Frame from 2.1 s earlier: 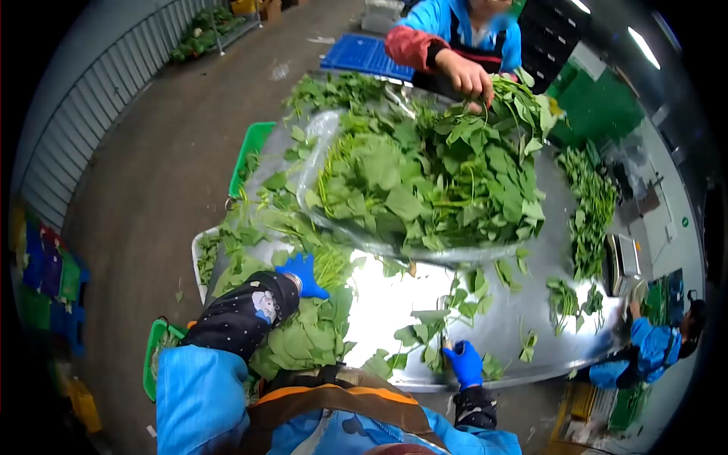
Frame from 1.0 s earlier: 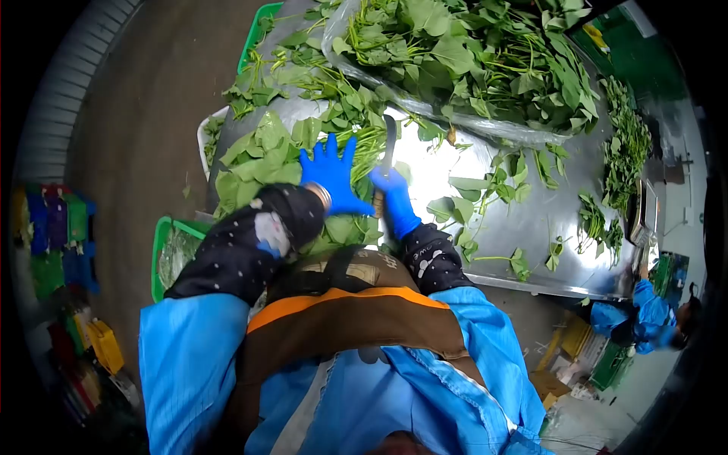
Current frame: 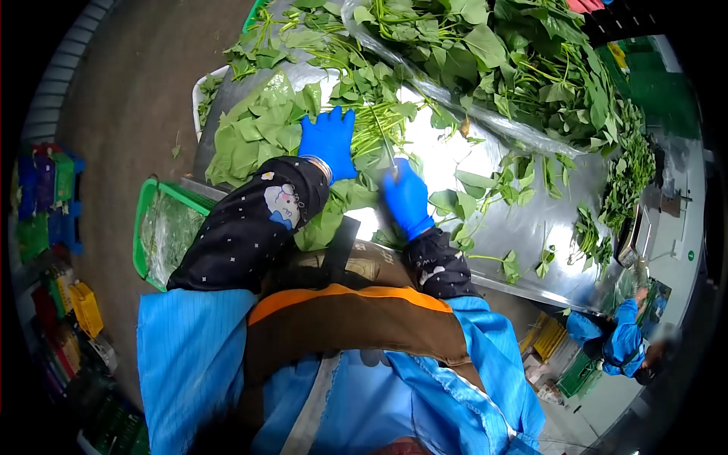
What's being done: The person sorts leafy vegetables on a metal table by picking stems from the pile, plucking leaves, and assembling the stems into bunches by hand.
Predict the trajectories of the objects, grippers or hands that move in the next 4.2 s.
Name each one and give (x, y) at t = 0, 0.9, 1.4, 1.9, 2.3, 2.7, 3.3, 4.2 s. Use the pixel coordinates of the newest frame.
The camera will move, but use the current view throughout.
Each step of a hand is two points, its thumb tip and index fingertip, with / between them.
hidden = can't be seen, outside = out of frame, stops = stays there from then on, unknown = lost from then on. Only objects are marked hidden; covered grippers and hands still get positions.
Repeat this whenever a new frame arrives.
knife with wooden handle: (388, 154) (403, 159) (405, 211) (424, 206) (445, 208) (495, 227) (504, 246) (504, 246)
large bundle of leafy greens: (305, 142) (306, 139) (305, 140) (316, 153) (276, 194) (324, 158) (326, 136) (326, 136)
left hand: (352, 170)/(348, 111) (353, 163)/(348, 111) (350, 163)/(349, 110) (339, 135)/(350, 96) (301, 180)/(328, 147) (351, 191)/(428, 158) (339, 202)/(346, 181) (373, 147)/(384, 125)
right hand: (388, 174)/(394, 165) (396, 169)/(403, 162) (408, 221)/(415, 215) (414, 204)/(415, 192) (434, 204)/(436, 191) (490, 225)/(496, 216) (452, 183)/(453, 175) (397, 175)/(406, 165)

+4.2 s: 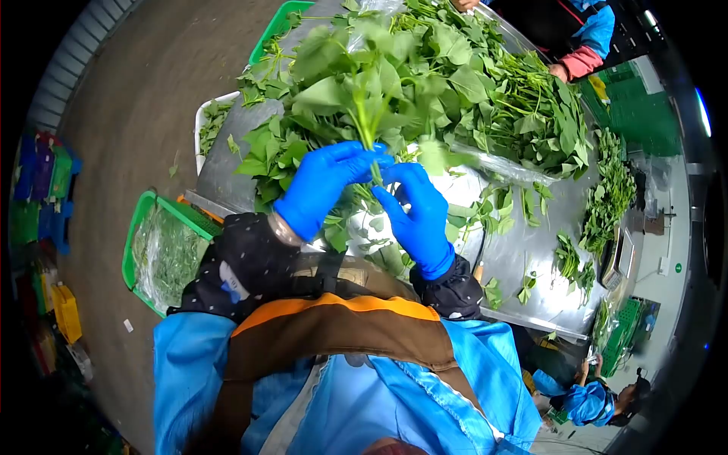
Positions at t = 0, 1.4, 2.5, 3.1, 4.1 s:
bunch of leafy stems: (362, 108) (309, 127) (371, 139) (352, 142) (281, 146)
left hand: (372, 162)/(380, 148) (341, 154)/(362, 154) (382, 194)/(387, 203) (348, 166)/(366, 166) (332, 153)/(338, 144)
right hand: (389, 190)/(396, 181) (438, 193)/(427, 186) (388, 188)/(381, 185) (379, 208)/(375, 206) (407, 179)/(408, 170)

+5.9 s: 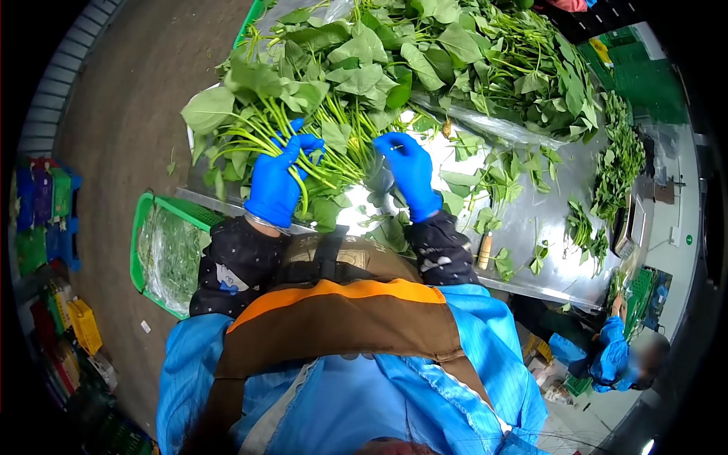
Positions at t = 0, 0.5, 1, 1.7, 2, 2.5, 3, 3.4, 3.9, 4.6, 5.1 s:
bunch of leafy stems: (262, 125) (264, 122) (205, 130) (257, 103) (191, 92) (247, 118) (255, 118) (278, 122) (303, 129) (266, 128) (234, 117)
left hand: (294, 139)/(298, 123) (301, 133)/(309, 118) (263, 119)/(275, 108) (287, 109)/(306, 98) (243, 100)/(258, 73) (279, 130)/(292, 114) (288, 137)/(295, 123) (322, 144)/(331, 131) (336, 159)/(348, 137) (307, 145)/(318, 136) (273, 127)/(284, 108)
right hand: (386, 145)/(386, 137) (391, 151)/(380, 152) (357, 145)/(357, 138) (453, 169)/(446, 149) (369, 170)/(376, 160) (399, 157)/(406, 146) (477, 154)/(468, 147) (450, 159)/(439, 149) (372, 188)/(367, 183) (464, 178)/(446, 168) (410, 148)/(404, 143)

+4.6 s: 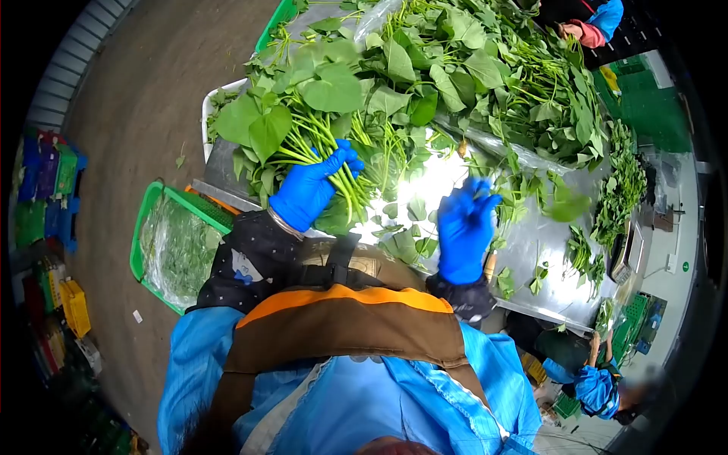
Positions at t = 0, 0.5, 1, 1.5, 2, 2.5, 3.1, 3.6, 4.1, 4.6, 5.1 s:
bunch of leafy stems: (296, 131) (276, 113) (334, 129) (270, 121) (266, 124) (262, 129) (271, 131) (280, 131) (283, 130) (251, 118) (297, 119)
left hand: (335, 152)/(346, 144) (308, 130)/(318, 114) (366, 165)/(381, 150) (293, 131)/(308, 113) (294, 134)/(304, 122) (297, 139)/(306, 126) (313, 143)/(322, 131) (327, 151)/(342, 135) (315, 146)/(325, 136) (300, 135)/(305, 118) (341, 151)/(352, 140)
right hand: (481, 197)/(466, 187) (430, 165)/(424, 160) (372, 179)/(372, 168) (378, 176)/(384, 168) (434, 170)/(440, 185) (391, 164)/(399, 166) (393, 162)/(403, 156) (419, 161)/(413, 153) (386, 170)/(380, 164) (397, 150)/(401, 144) (373, 174)/(375, 163)

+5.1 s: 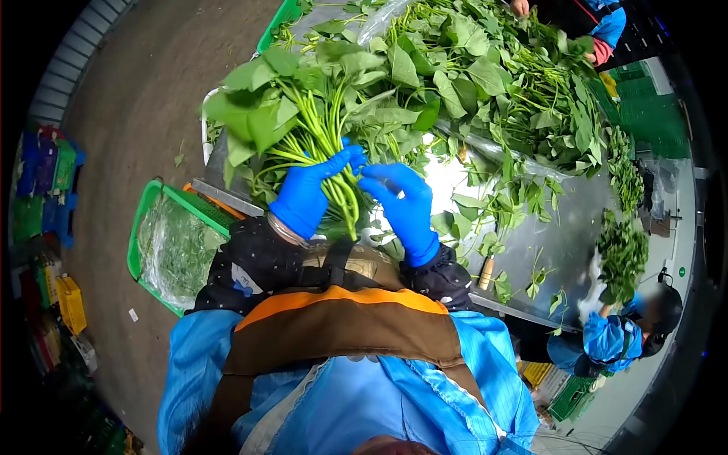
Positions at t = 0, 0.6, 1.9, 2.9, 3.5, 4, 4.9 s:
bunch of leafy stems: (301, 125) (265, 113) (542, 213) (586, 234) stops
bunch of leafy stems: hidden hidden hidden hidden hidden (389, 90) (290, 153)
left hand: (342, 156)/(353, 145) (286, 126)/(301, 117) (518, 280)/(516, 274) (486, 252)/(487, 249) (365, 174)/(360, 151) (316, 171)/(312, 150) (312, 174)/(326, 165)
right hand: (373, 179)/(376, 168) (429, 196)/(422, 184) (525, 270)/(530, 252) (586, 255)/(595, 250) (399, 160)/(407, 157) (409, 150)/(414, 130) (413, 198)/(404, 187)

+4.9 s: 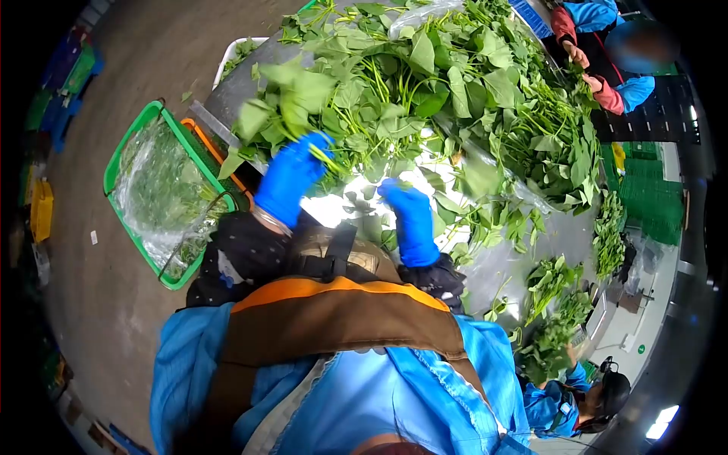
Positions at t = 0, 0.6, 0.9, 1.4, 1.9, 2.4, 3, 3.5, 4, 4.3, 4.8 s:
bunch of leafy stems: (293, 116) (320, 56) (315, 57) (401, 93) (304, 114) (364, 97) (353, 94) (367, 92) (308, 66) (296, 69) (289, 69)
left hand: (308, 142)/(324, 138) (304, 82)/(304, 77) (332, 91)/(346, 87) (396, 124)/(408, 128) (315, 174)/(334, 168) (408, 141)/(410, 140) (381, 125)/(390, 129) (389, 127)/(402, 131) (346, 86)/(357, 83) (332, 89)/(342, 82) (338, 92)/(341, 86)
right hand: (399, 195)/(393, 182) (407, 114)/(415, 112) (446, 116)/(437, 115) (443, 137)/(439, 128) (435, 151)/(431, 149) (424, 184)/(424, 176) (445, 160)/(440, 152) (407, 153)/(409, 141) (385, 230)/(383, 227) (412, 127)/(416, 130) (403, 83)/(405, 84)

